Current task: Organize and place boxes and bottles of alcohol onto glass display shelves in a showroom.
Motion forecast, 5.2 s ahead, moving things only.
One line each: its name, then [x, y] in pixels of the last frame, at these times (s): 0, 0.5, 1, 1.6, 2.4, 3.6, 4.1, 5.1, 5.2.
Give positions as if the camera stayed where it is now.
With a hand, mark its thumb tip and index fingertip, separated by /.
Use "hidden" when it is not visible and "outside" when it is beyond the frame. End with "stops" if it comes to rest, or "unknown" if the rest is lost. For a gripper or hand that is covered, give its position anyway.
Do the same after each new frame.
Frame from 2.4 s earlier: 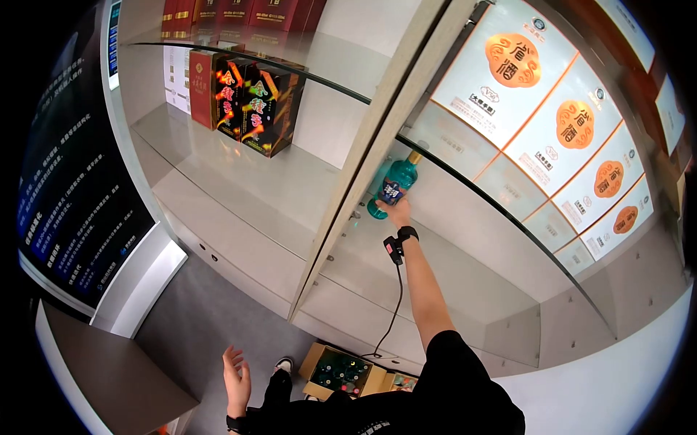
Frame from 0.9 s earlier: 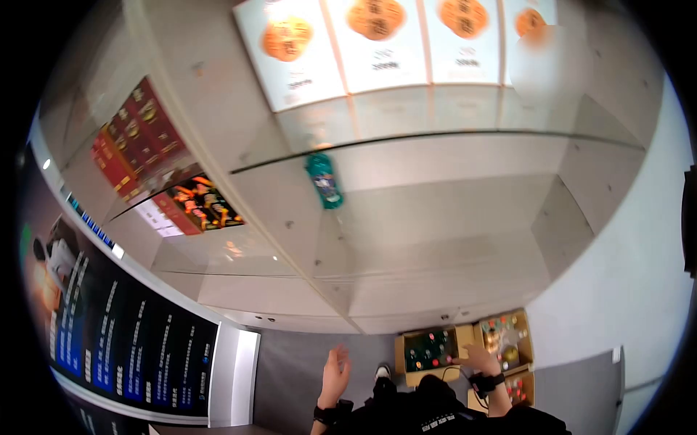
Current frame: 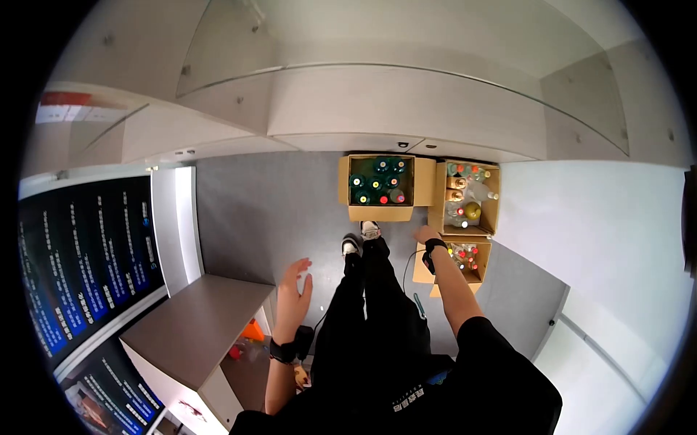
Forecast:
teal glass liquor bottle: hidden hidden [354, 180] [310, 223] [314, 340] outside outside outside outside
left hand: [308, 272]/[306, 257] [310, 297]/[308, 288] [314, 310]/[312, 302] [283, 302]/[266, 286] [338, 357]/[303, 307] [233, 348]/[220, 337] [232, 339]/[217, 329] [240, 313]/[224, 304] [244, 311]/[230, 302]
right hand: [410, 231]/[416, 231] [358, 187]/[362, 181] [355, 175]/[361, 175] [345, 214]/[349, 204] [336, 360]/[341, 310] outside outside outside outside

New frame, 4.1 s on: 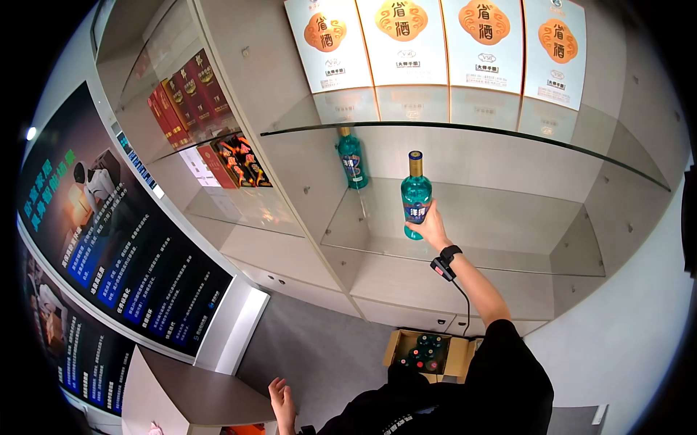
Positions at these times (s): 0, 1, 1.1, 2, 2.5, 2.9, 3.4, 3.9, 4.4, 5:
teal glass liquor bottle: [416, 200] [387, 170] [385, 167] [379, 164] [374, 159] stops
left hand: [286, 386]/[277, 376] [300, 375]/[291, 366] [300, 379]/[291, 371] [298, 383]/[291, 377] [290, 390]/[282, 382] [312, 366]/[308, 357] [343, 380]/[343, 371] [328, 425]/[328, 421] [341, 431]/[342, 429] [333, 410]/[330, 405]
right hand: [407, 220]/[425, 197] [380, 190]/[397, 174] [377, 186]/[393, 169] [369, 175]/[385, 161] [363, 180]/[376, 169] [402, 340]/[402, 328] [445, 396]/[448, 392] [405, 362]/[412, 360] [400, 361]/[409, 362] [396, 356]/[405, 356]

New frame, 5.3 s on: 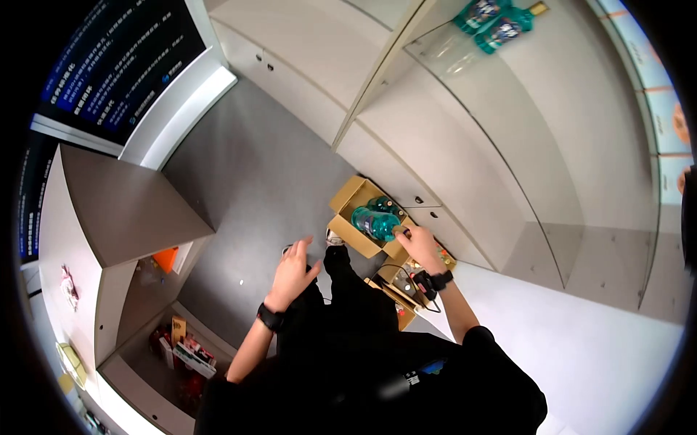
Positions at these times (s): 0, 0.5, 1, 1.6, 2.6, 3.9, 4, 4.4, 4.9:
teal glass liquor bottle: [378, 225] [435, 299] [510, 267] [513, 242] [566, 118] [538, 81] [538, 75] [531, 56] [522, 52]
left hand: [316, 258]/[309, 235] [396, 285]/[407, 242] [474, 255]/[469, 198] [457, 251]/[464, 198] [318, 160]/[305, 130] [323, 143]/[312, 119] [320, 145]/[309, 122] [307, 153]/[293, 133] [301, 155]/[291, 137]
right hand: [396, 231]/[404, 230] [457, 287]/[457, 272] [418, 290]/[466, 234] [451, 253]/[476, 219] [525, 119]/[547, 120] [507, 89]/[524, 89] [506, 82]/[523, 82] [502, 62]/[521, 67] [496, 58]/[508, 58]

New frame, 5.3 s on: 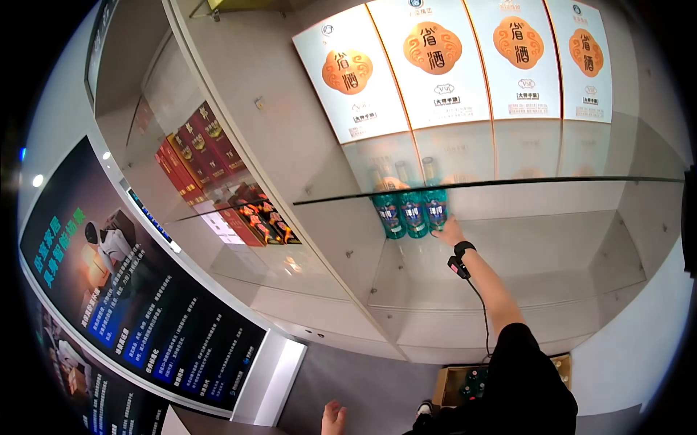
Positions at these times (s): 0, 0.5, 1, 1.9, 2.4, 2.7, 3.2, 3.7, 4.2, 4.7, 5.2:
teal glass liquor bottle: hidden hidden hidden [457, 387] [431, 397] [448, 433] [497, 423] [507, 375] [490, 263] [483, 248] [483, 244]
left hand: [342, 407]/[333, 398] [385, 388]/[381, 378] [406, 395]/[406, 386] outside [421, 433]/[408, 418] outside/[449, 408] outside/[491, 398] [445, 406]/[440, 382] [357, 411]/[350, 400] [349, 404]/[342, 394] [359, 398]/[353, 388]
right hand: [432, 230]/[448, 213] [481, 398]/[483, 392] [483, 403]/[488, 405] [461, 385]/[466, 384] [449, 398]/[449, 393] [468, 431]/[466, 420] outside/[496, 406] [483, 396]/[510, 360] [477, 284]/[494, 257] [471, 265]/[489, 242] [471, 264]/[492, 241]

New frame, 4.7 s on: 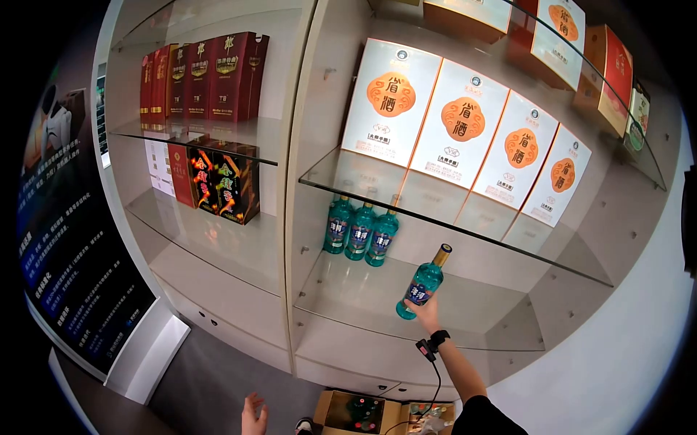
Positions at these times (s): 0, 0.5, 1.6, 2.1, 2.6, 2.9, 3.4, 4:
teal glass liquor bottle: [424, 285] [423, 282] [410, 244] stops
left hand: [264, 404]/[255, 392] [273, 400]/[265, 388] [269, 399]/[260, 388] [276, 397]/[268, 387] [270, 402]/[264, 390] [319, 401]/[313, 390] [407, 434]/[408, 424] outside
right hand: [405, 297]/[425, 283] [405, 296]/[425, 283] [396, 257]/[411, 250] [391, 257]/[407, 249] [384, 275]/[404, 263] [411, 397]/[412, 390] outside outside

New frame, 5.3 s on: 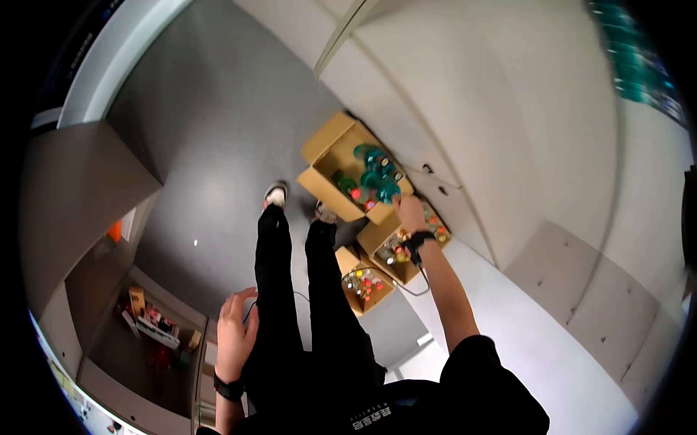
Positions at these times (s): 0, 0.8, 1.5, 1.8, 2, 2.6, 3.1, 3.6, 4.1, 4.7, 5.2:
teal glass liquor bottle: [381, 188] outside outside [618, 406] [662, 324] [674, 254] [669, 245] [668, 222] [666, 151] [658, 122] [680, 159]
left hand: [254, 307]/[252, 290] outside/[527, 399] outside/[576, 434] outside outside outside outside unknown
right hand: [393, 195]/[399, 199] outside/[572, 433] outside/[525, 409] [589, 399]/[617, 360] [642, 314]/[655, 293] [656, 241]/[661, 236] [648, 231]/[654, 227] [645, 206]/[653, 209] [642, 135]/[651, 151] [638, 108]/[642, 116] [650, 153]/[653, 151]

